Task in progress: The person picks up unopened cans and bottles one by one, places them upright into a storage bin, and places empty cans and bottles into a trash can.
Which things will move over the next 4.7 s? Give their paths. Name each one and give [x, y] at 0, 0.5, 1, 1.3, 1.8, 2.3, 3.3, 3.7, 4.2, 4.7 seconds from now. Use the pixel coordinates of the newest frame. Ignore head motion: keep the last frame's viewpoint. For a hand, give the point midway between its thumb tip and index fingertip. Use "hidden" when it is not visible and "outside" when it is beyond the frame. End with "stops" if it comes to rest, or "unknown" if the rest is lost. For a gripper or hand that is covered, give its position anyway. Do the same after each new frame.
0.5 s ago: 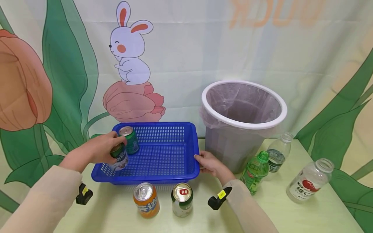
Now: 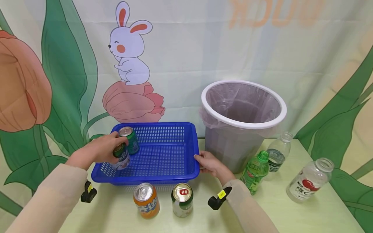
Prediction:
green and white can with gold top: [121, 157] [122, 154] [122, 154] [123, 154] [124, 154] [126, 154] stops
left hand: [127, 149] [128, 147] [128, 146] [128, 146] [130, 146] [132, 147] stops

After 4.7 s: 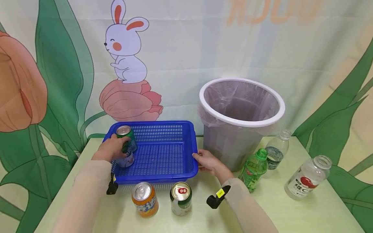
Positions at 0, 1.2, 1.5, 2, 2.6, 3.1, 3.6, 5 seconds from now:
left hand: [131, 144] [131, 142] [135, 145] [144, 153] [148, 164] [150, 180] [152, 188] [152, 195]

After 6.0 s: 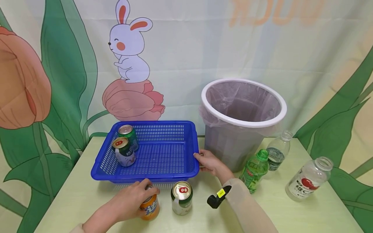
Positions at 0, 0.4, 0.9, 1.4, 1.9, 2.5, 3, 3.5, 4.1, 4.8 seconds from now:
orange Fanta can: [148, 203] [149, 202] [148, 202] [147, 202] [146, 201] [141, 200] [138, 198] [133, 195] [126, 183] [119, 167]
left hand: [153, 194] [153, 195] [153, 195] [152, 195] [150, 196] [146, 196] [143, 194] [137, 191] [129, 178] [125, 163]

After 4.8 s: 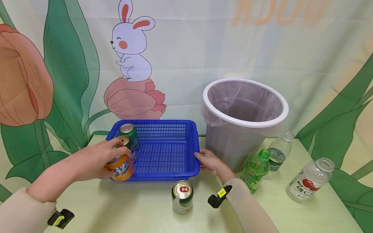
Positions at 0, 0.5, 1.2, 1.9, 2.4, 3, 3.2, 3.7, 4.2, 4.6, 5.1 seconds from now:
orange Fanta can: [120, 166] [119, 158] [120, 156] [121, 157] [121, 160] [121, 162] stops
left hand: [126, 161] [125, 154] [125, 151] [126, 152] [127, 155] [126, 157] stops

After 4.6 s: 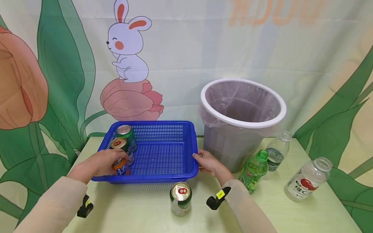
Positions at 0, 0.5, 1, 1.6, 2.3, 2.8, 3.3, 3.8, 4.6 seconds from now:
left hand: [126, 162] [124, 161] [127, 161] [127, 155] [132, 160] [140, 167] [151, 175] [164, 183] [178, 190]

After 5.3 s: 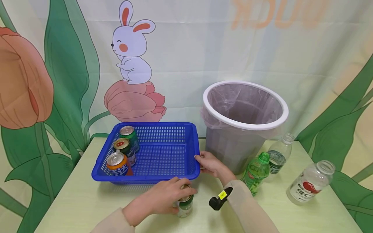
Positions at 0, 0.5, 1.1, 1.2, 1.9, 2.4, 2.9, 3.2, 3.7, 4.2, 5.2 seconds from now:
green and white can with gold top: [184, 201] [184, 201] [184, 201] [184, 201] [184, 202] [181, 203] [177, 200] [173, 200] [169, 199] [164, 190] [154, 173]
left hand: [184, 193] [185, 194] [184, 194] [184, 194] [184, 196] [181, 197] [177, 196] [174, 197] [170, 197] [166, 188] [156, 169]

